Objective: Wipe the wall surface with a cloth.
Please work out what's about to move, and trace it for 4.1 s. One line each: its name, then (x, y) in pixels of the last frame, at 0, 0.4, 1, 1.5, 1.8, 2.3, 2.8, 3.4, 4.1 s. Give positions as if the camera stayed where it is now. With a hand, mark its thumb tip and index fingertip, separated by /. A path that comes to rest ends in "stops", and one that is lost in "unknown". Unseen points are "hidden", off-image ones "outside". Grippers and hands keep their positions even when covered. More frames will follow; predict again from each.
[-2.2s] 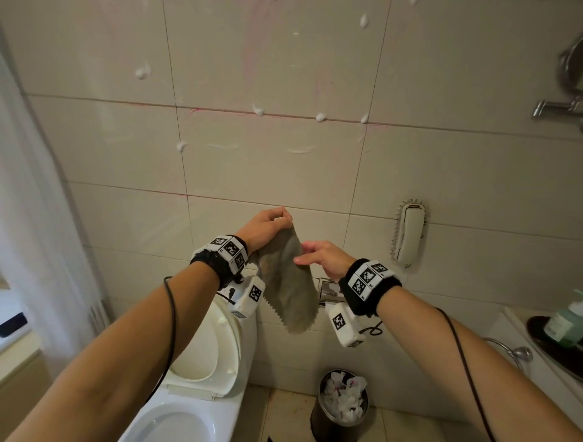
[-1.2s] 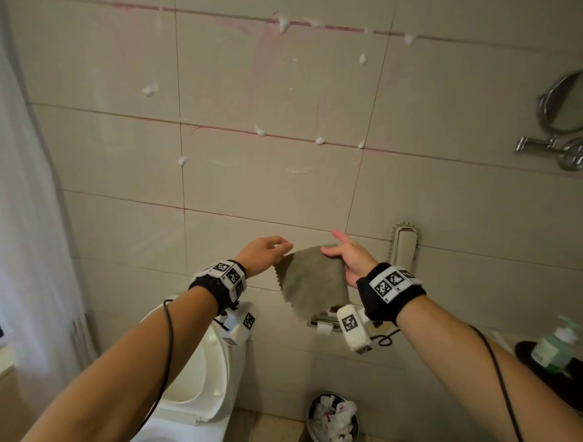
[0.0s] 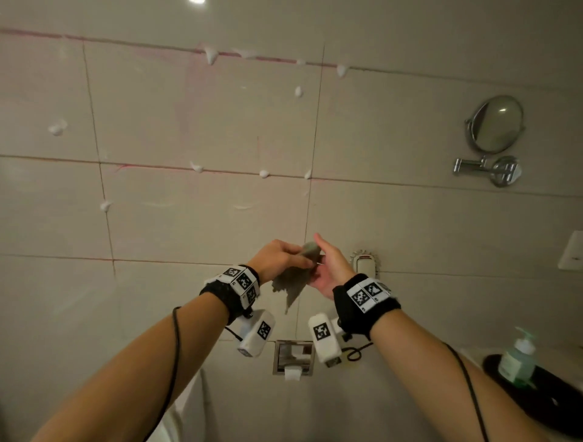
grey cleaning cloth: (297, 273) (332, 234) (415, 102) (379, 83) (335, 67) (353, 100) (315, 63) (321, 115) (343, 83)
left hand: (313, 263)/(315, 260) (332, 213)/(333, 216) (337, 116)/(328, 86) (308, 103)/(296, 69) (286, 90)/(285, 65) (276, 101)/(276, 79) (268, 104)/(265, 77) (273, 112)/(263, 82) (283, 107)/(271, 71)
right hand: (314, 235)/(299, 252) (343, 216)/(329, 220) (436, 85)/(421, 98) (354, 76)/(365, 60) (306, 72)/(312, 51) (329, 102)/(341, 80) (291, 68)/(299, 45) (300, 124)/(308, 103) (320, 88)/(332, 66)

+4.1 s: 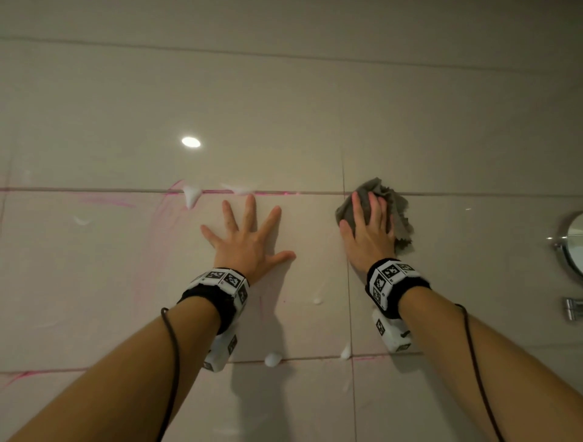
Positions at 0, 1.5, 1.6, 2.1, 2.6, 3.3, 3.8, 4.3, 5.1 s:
grey cleaning cloth: (375, 213) (163, 223) (176, 233) (237, 210) (193, 211) (160, 205) (96, 208) (132, 241) (62, 212)
left hand: (296, 252)/(276, 206) (117, 291)/(90, 238) (120, 289)/(90, 239) (133, 287)/(101, 224) (117, 281)/(100, 219) (97, 280)/(79, 218) (35, 281)/(17, 217) (34, 281)/(13, 220) outside
right hand: (344, 221)/(356, 194) (133, 250)/(134, 217) (140, 256)/(146, 230) (206, 218)/(227, 186) (162, 219)/(179, 188) (128, 218)/(146, 186) (64, 223)/(81, 189) (103, 259)/(128, 211) (30, 217)/(54, 185)

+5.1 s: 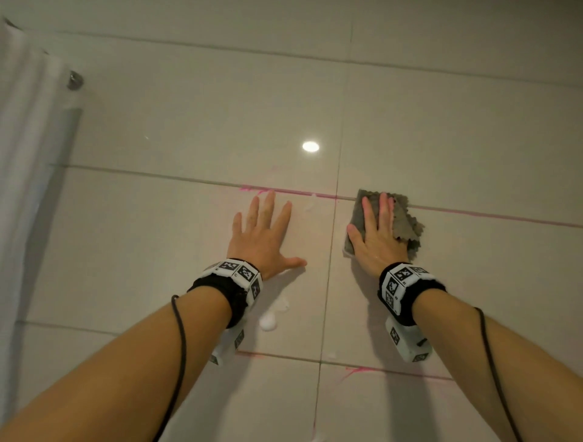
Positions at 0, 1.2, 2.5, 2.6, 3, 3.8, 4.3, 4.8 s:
grey cleaning cloth: (383, 225) (300, 252) (296, 341) (313, 320) (271, 219) (245, 269) (326, 263) (411, 295)
left hand: (307, 261)/(286, 200) (205, 253)/(210, 204) (207, 276)/(217, 240) (204, 275)/(216, 240) (201, 286)/(179, 227) (189, 276)/(199, 235) (261, 281)/(266, 248) (315, 311)/(323, 276)
right hand: (353, 226)/(368, 198) (269, 262)/(279, 240) (263, 346)/(278, 316) (281, 319)/(300, 289) (242, 215)/(264, 190) (213, 277)/(224, 246) (296, 265)/(307, 235) (381, 291)/(396, 263)

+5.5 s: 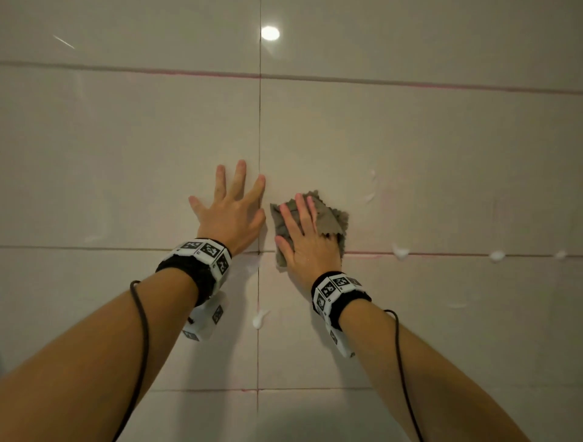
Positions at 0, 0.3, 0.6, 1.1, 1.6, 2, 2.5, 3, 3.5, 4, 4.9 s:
grey cleaning cloth: (310, 228) (339, 230) (387, 231) (482, 231) (454, 190) (384, 174) (411, 236) (505, 200) (562, 258) outside (480, 257)
left hand: (261, 207)/(262, 175) (273, 211)/(272, 179) (309, 213)/(305, 180) (389, 232)/(391, 201) (341, 234)/(332, 184) (317, 235)/(321, 186) (355, 226)/(355, 186) (447, 200)/(449, 171) (516, 229)/(517, 203) (518, 243)/(525, 216) (401, 248)/(417, 220)
right hand: (278, 238)/(287, 205) (308, 240)/(318, 207) (355, 240)/(364, 208) (449, 239)/(460, 207) (425, 190)/(440, 160) (355, 183)/(359, 150) (386, 250)/(384, 218) (476, 203)/(486, 173) (533, 257)/(547, 231) outside (455, 259)/(470, 230)

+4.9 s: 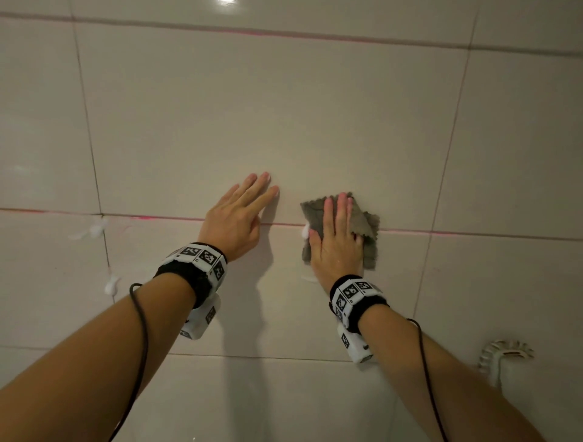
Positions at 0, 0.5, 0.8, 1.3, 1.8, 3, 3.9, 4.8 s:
grey cleaning cloth: (340, 229) (315, 274) (376, 237) (434, 264) (371, 266) (186, 236) (71, 218) (157, 281)
left hand: (252, 215)/(271, 186) (262, 231)/(276, 202) (299, 230)/(311, 200) (312, 231)/(321, 202) (254, 243)/(260, 213) (95, 255)/(65, 191) outside/(2, 179) (63, 257)/(86, 209)
right hand: (314, 230)/(334, 200) (296, 284)/(294, 255) (362, 246)/(362, 214) (407, 264)/(422, 235) (347, 258)/(368, 237) (161, 235)/(182, 207) (48, 225)/(56, 193) (135, 293)/(145, 261)

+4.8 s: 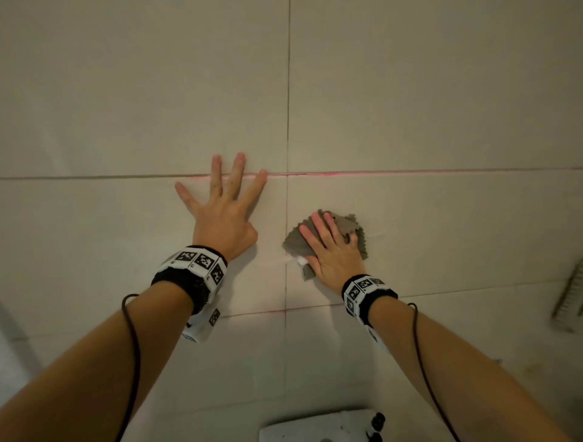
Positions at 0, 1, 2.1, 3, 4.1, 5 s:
grey cleaning cloth: (325, 240) (454, 233) (290, 257) (214, 299) (318, 308) (420, 295)
left hand: (237, 225)/(261, 171) (352, 238)/(378, 188) (166, 285)/(189, 229) (133, 300)/(157, 243) (234, 307)/(257, 257) (355, 302)/(370, 254)
right hand: (305, 253)/(304, 222) (437, 236)/(445, 209) (269, 256)/(285, 232) (197, 316)/(189, 292) (310, 331)/(296, 323) (422, 328)/(407, 318)

